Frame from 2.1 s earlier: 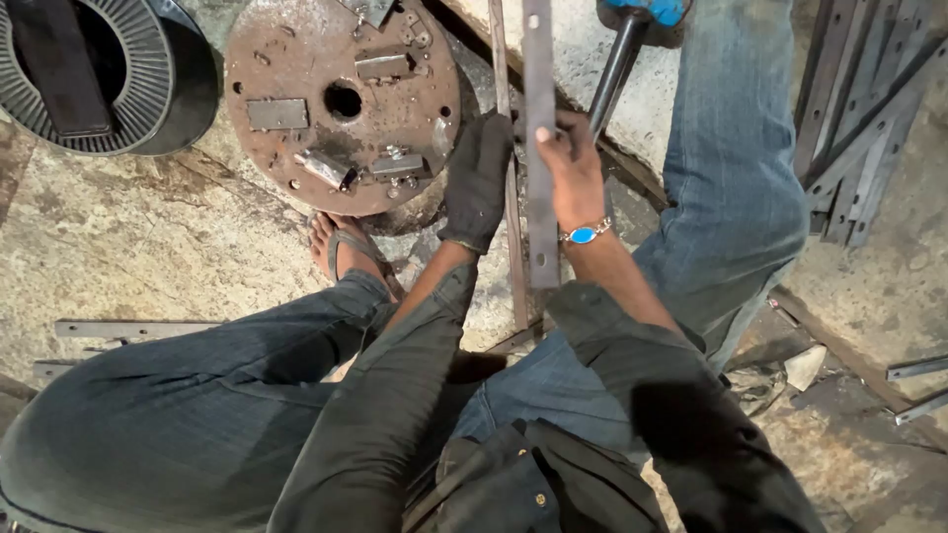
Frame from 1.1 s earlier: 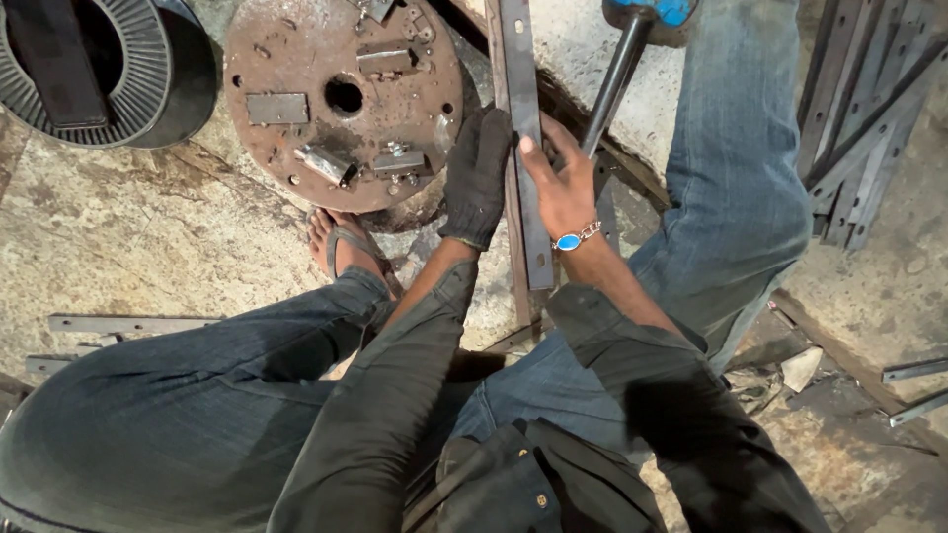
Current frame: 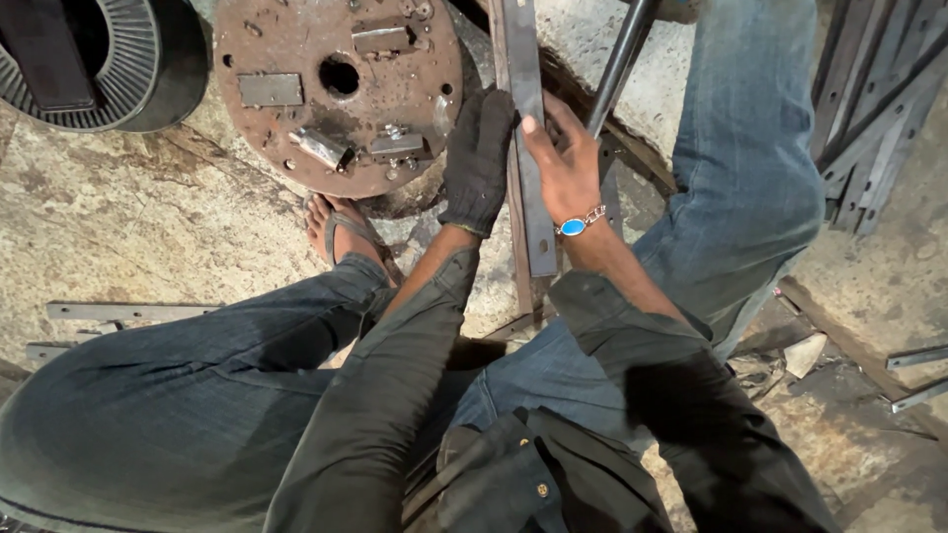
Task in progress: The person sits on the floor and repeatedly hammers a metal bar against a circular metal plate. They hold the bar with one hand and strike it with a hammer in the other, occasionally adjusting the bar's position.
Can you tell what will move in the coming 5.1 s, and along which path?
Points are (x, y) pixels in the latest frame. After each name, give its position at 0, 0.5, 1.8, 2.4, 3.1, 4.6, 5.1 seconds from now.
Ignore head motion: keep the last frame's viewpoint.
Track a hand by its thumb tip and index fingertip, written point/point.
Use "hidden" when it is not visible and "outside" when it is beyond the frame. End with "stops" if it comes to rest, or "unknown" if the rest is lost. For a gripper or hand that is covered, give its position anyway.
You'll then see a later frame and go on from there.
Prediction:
thin rusty square rod: (510, 136) (510, 137) (478, 136) (503, 135) (506, 138) stops
left hand: (500, 101)/(494, 92) (503, 103)/(501, 90) (463, 109)/(476, 104) (492, 103)/(501, 100) (494, 99)/(505, 92) (486, 91)/(499, 87) (488, 91)/(497, 85)
right hand: (526, 122)/(532, 93) (526, 120)/(534, 91) (552, 108)/(527, 113) (520, 122)/(533, 88) (522, 112)/(533, 77) stops

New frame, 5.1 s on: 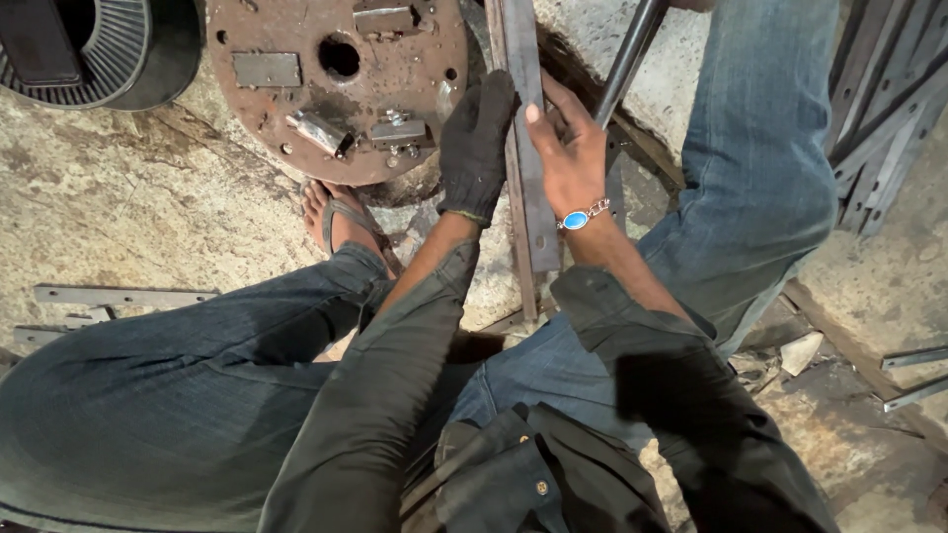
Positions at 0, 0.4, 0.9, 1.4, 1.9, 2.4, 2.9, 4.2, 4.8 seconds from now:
flat grey metal bar with holes: (530, 118) (530, 118) (530, 117) (530, 117) (527, 116) (519, 117) (445, 66) (403, 62) (398, 69)
thin rusty square rod: (511, 142) (510, 142) (511, 142) (511, 143) (510, 142) (481, 174) (471, 162) stops
blue-headed hammer: (634, 40) (634, 40) (634, 40) (634, 40) (634, 40) (634, 40) (634, 40) (453, 26) (409, 25)
left hand: (497, 86)/(506, 80) (496, 85)/(505, 83) (494, 82)/(504, 83) (497, 84)/(506, 80) (493, 86)/(501, 78) (491, 178)/(469, 180) (425, 117)/(418, 94) (398, 105)/(394, 106) (394, 129)/(387, 121)
right hand: (529, 112)/(542, 75) (528, 113)/(542, 75) (528, 112)/(540, 73) (527, 111)/(541, 71) (525, 111)/(539, 75) (517, 122)/(528, 98) (458, 117)/(447, 103) (462, 72)/(497, 75) (426, 69)/(471, 64)

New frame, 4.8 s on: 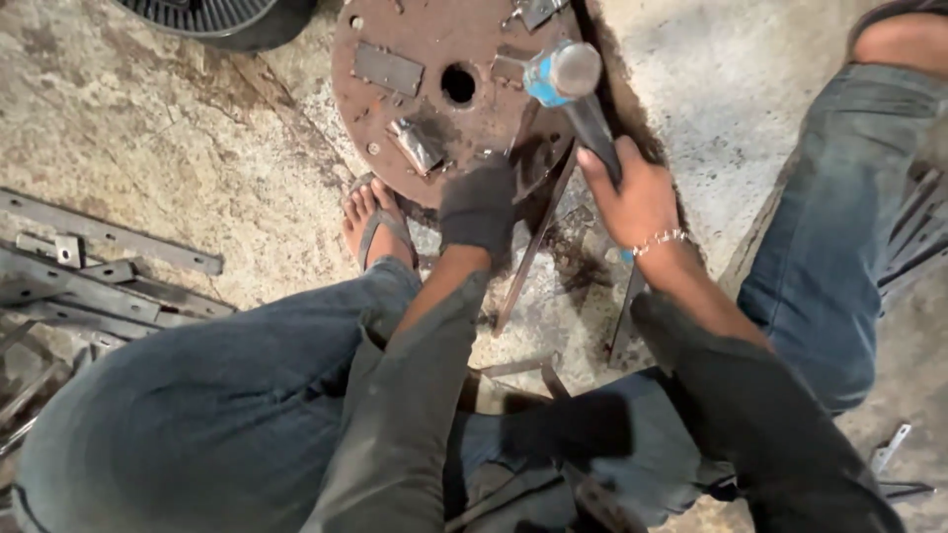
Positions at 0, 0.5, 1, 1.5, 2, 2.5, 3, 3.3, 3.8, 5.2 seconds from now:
flat grey metal bar with holes: (523, 126) (526, 132) (534, 126) (538, 102) (522, 130) (523, 146) (526, 132) (533, 110) (530, 127) (537, 108)
blue-headed hammer: (584, 113) (598, 113) (612, 124) (622, 93) (594, 95) (590, 127) (599, 119) (619, 112) (602, 94) (606, 102)
left hand: (495, 176)/(490, 165) (496, 201)/(493, 180) (510, 177)/(504, 169) (519, 151)/(517, 148) (498, 180)/(491, 175) (494, 196)/(481, 178) (505, 182)/(498, 169) (511, 160)/(506, 158) (510, 174)/(506, 170) (518, 147)/(508, 149)
right hand: (583, 156)/(613, 162) (590, 150)/(611, 158) (601, 168)/(624, 174) (613, 133)/(628, 148) (583, 143)/(611, 139) (582, 168)/(609, 174) (581, 165)/(607, 171) (599, 153)/(612, 171) (596, 140)/(621, 157) (588, 145)/(613, 158)

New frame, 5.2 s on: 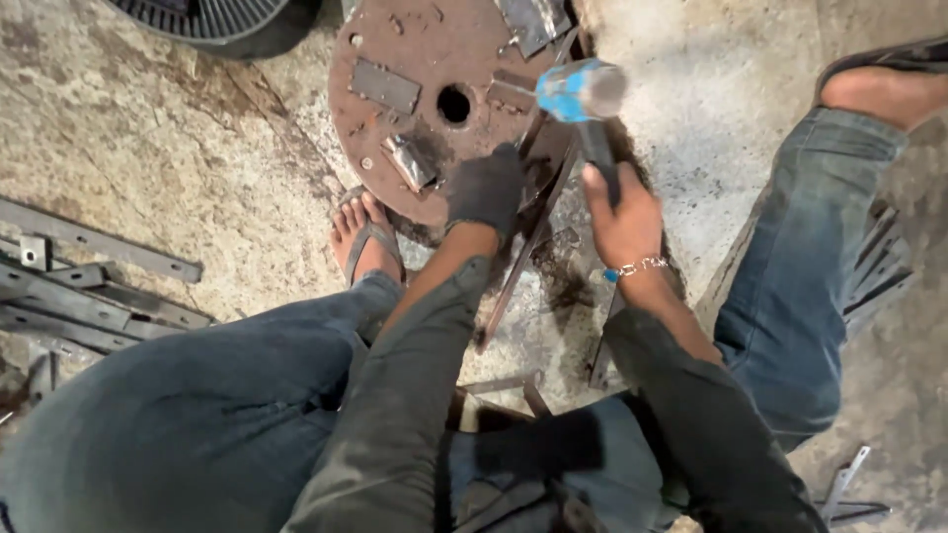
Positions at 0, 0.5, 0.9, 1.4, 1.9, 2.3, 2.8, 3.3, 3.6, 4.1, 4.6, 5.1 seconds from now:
flat grey metal bar with holes: (530, 133) (523, 152) (505, 177) (520, 221) (643, 271) (650, 292) (647, 299) (627, 311) (630, 310) (629, 306) (625, 300) (623, 299)
thin rusty square rod: (532, 237) (532, 237) (532, 237) (532, 237) (532, 237) (536, 249) (590, 264) (610, 280) (607, 282) (601, 286) stops
blue-headed hammer: (592, 130) (579, 133) (614, 170) (638, 191) (618, 202) stops
left hand: (511, 170)/(500, 171) (496, 196)/(491, 196) (501, 256)/(478, 223) (519, 248)/(501, 236) (617, 304)/(609, 311) (555, 260)/(535, 252) (618, 268)/(597, 265) (630, 277)/(623, 271) (629, 275)/(622, 263) (627, 269)/(620, 265) stops
right hand: (581, 171)/(602, 184) (577, 168)/(598, 185) (610, 214)/(624, 234) (654, 237)/(668, 233) (664, 267)/(637, 270) (666, 276)/(660, 276) (655, 287)/(658, 287) (640, 304)/(634, 300) (640, 302)/(633, 300) (641, 298)/(634, 296) (637, 295)/(630, 290) (633, 292)/(626, 287)

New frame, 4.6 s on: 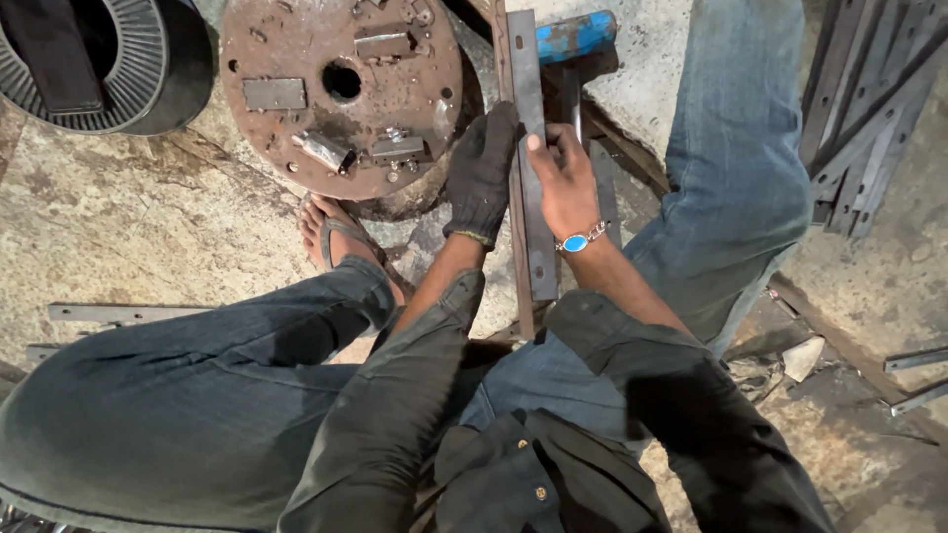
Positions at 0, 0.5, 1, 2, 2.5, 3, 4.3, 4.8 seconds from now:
left hand: (504, 116)/(514, 123) (502, 109)/(516, 129) (501, 111)/(514, 127) (499, 111)/(511, 118) (497, 112)/(511, 123) (485, 105)/(491, 97) (492, 108)/(494, 100) (492, 105)/(497, 101)
right hand: (532, 141)/(538, 143) (531, 140)/(534, 142) (521, 147)/(526, 146) (530, 147)/(525, 147) (525, 147)/(524, 145) (548, 125)/(539, 106) (518, 146)/(526, 121) (517, 144)/(526, 119)

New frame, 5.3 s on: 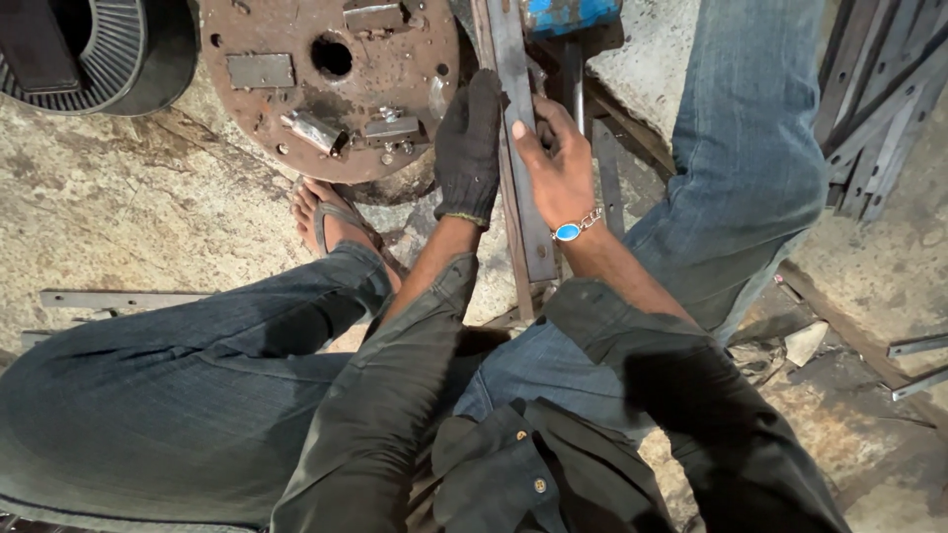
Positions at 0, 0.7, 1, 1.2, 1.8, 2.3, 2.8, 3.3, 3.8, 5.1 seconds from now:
right hand: (515, 128)/(523, 104) (513, 126)/(519, 106) (514, 126)/(519, 105) (517, 127)/(521, 109) (535, 115)/(533, 99) (520, 125)/(524, 102) (521, 126)/(527, 104) stops

